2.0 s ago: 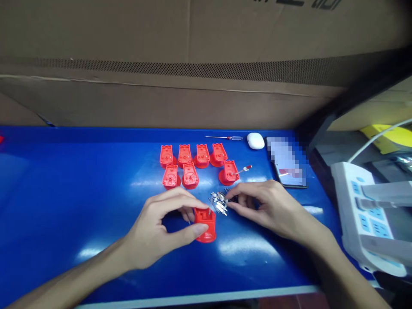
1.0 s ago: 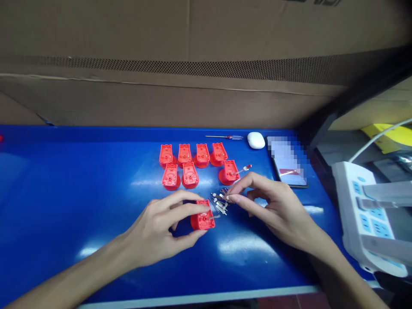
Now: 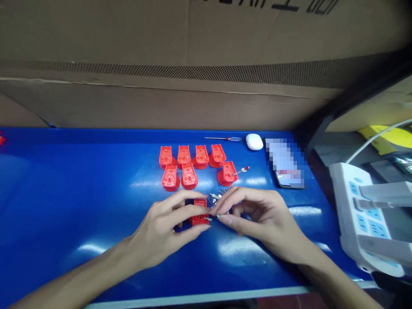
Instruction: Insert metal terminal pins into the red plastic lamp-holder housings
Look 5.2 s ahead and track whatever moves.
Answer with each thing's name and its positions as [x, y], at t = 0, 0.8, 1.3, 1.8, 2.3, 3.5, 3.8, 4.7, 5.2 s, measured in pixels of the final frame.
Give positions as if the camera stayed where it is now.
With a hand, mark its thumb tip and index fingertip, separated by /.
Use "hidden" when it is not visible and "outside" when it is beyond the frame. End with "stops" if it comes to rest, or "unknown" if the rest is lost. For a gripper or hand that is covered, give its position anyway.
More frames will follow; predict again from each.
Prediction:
metal terminal with white tip: [216, 215] [213, 222] [213, 223] [213, 224] [213, 227] [212, 223] [212, 224] [213, 223] [214, 216]
left hand: [203, 225]/[211, 214] [203, 223]/[211, 222] [204, 222]/[213, 223] [202, 222]/[211, 223] [203, 222]/[213, 225] [199, 230]/[208, 205] [198, 227]/[207, 205] [200, 227]/[206, 202] [199, 224]/[203, 196]
right hand: [221, 221]/[221, 217] [221, 221]/[211, 219] [214, 232]/[207, 216] [216, 231]/[208, 225] [213, 231]/[212, 228] [215, 229]/[210, 219] [215, 228]/[210, 223] [212, 227]/[210, 217] [210, 228]/[208, 217]

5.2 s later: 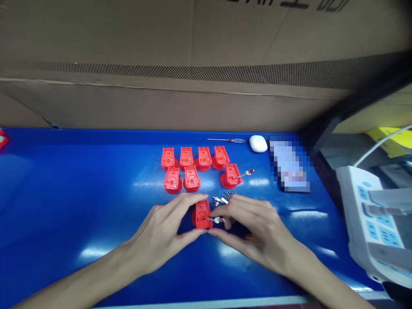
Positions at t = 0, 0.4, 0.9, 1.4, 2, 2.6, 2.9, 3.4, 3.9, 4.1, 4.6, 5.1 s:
metal terminal with white tip: [217, 220] [216, 220] [214, 224] [214, 225] [216, 223] [216, 220] [216, 220] [217, 219] [214, 224] [215, 225] [216, 239] [215, 222]
left hand: [202, 228]/[206, 199] [205, 224]/[213, 213] [206, 223]/[215, 223] [207, 225]/[217, 224] [208, 224]/[217, 223] [209, 224]/[216, 224] [209, 225]/[216, 225] [211, 225]/[217, 222] [207, 226]/[212, 227] [204, 226]/[212, 228] [213, 244]/[213, 243] [209, 228]/[214, 214]
right hand: [214, 232]/[212, 221] [219, 230]/[214, 216] [218, 231]/[213, 224] [216, 232]/[217, 231] [223, 225]/[216, 222] [222, 223]/[217, 222] [221, 223]/[216, 221] [223, 221]/[219, 220] [221, 228]/[213, 222] [221, 234]/[215, 225] [226, 251]/[222, 241] [224, 230]/[218, 222]

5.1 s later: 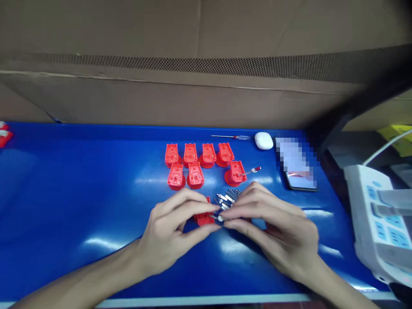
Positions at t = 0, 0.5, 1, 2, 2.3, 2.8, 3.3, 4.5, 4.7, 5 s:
red plastic housing: [203, 213] [204, 205] [205, 206] [207, 206] [207, 206] [208, 214] [206, 208] [216, 175] stops
metal terminal with white tip: [220, 219] [219, 220] [219, 224] [220, 222] [219, 224] [221, 217] [219, 210] [230, 172] stops
left hand: [214, 225]/[219, 211] [210, 222]/[219, 221] [210, 224]/[219, 223] [210, 223]/[218, 223] [210, 223]/[218, 224] [205, 231]/[212, 199] [201, 219]/[205, 192] [196, 211]/[199, 183] [195, 207]/[201, 183] [194, 206]/[201, 184]
right hand: [229, 227]/[224, 219] [227, 228]/[220, 220] [223, 230]/[215, 224] [224, 228]/[218, 222] [223, 229]/[216, 223] [222, 230]/[217, 217] [219, 228]/[218, 200] [213, 181]/[226, 183] stops

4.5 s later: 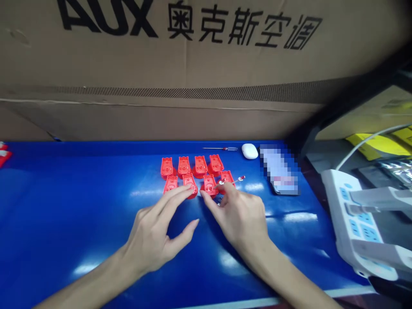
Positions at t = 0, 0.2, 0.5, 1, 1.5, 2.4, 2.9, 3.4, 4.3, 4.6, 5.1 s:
small dark metal pin: hidden hidden hidden hidden hidden [233, 200] [229, 213] [203, 227] [203, 219] [212, 188] [210, 187]
left hand: [191, 220]/[193, 193] [190, 217]/[195, 193] [189, 215]/[195, 194] [188, 214]/[195, 194] [189, 214]/[195, 194] [188, 214]/[195, 194] [188, 222]/[200, 211] [181, 238]/[200, 227] [194, 225]/[200, 219] [191, 217]/[196, 209] [191, 219]/[197, 212]
right hand: [206, 191]/[219, 192] [205, 192]/[218, 191] [204, 191]/[218, 192] [234, 205]/[235, 205] [232, 215]/[231, 215] [237, 198]/[239, 202] [235, 215]/[235, 215] [208, 227]/[206, 231] [212, 222]/[208, 217] [218, 193]/[217, 188] [217, 191]/[213, 186]

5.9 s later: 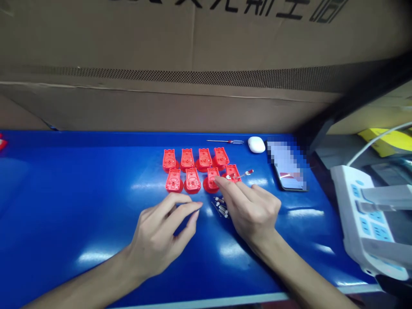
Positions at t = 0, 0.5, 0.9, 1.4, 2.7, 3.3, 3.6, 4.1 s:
red plastic housing: [192, 179] [192, 179] [192, 179] [192, 179] [193, 203] [198, 213] stops
left hand: [192, 213]/[202, 207] [192, 214]/[202, 207] [192, 214]/[202, 208] [192, 214]/[202, 207] [198, 217]/[190, 194] [196, 219]/[196, 201] [197, 221]/[197, 202] [198, 223]/[200, 201]
right hand: [226, 185]/[218, 179] [225, 184]/[218, 180] [223, 185]/[217, 179] [225, 189]/[218, 182] [231, 201]/[218, 198] [218, 209]/[218, 209] [215, 207]/[215, 203] [214, 209]/[214, 210]

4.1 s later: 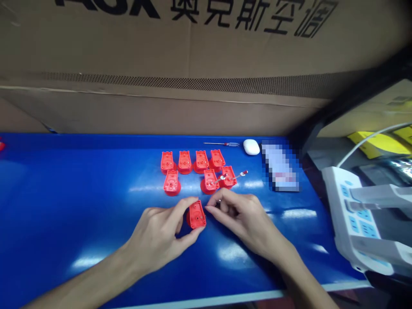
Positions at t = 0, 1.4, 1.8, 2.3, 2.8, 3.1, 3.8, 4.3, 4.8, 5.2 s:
red plastic housing: [196, 215] [197, 224] [197, 223] [197, 223] [196, 220] [197, 220] [193, 210] [194, 211] [195, 215] [194, 216]
thin metal pin: [205, 207] [205, 220] [204, 219] [203, 221] [205, 217] [205, 217] [202, 214] stops
metal terminal with white tip: hidden hidden hidden hidden hidden hidden hidden [215, 204] [213, 206] [221, 211]
left hand: [195, 223]/[197, 202] [198, 233]/[199, 211] [199, 232]/[198, 209] [200, 233]/[201, 210] [198, 229]/[198, 206] [197, 229]/[197, 206] [194, 220]/[194, 199] [196, 221]/[197, 201] [197, 224]/[200, 206] [199, 226]/[206, 213]
right hand: [211, 209]/[211, 210] [206, 217]/[207, 214] [204, 218]/[209, 214] [201, 219]/[208, 219] [204, 221]/[203, 212] [208, 212]/[208, 213] [222, 207]/[225, 211] [216, 206]/[217, 206] [214, 208]/[213, 206] [222, 215]/[223, 211]

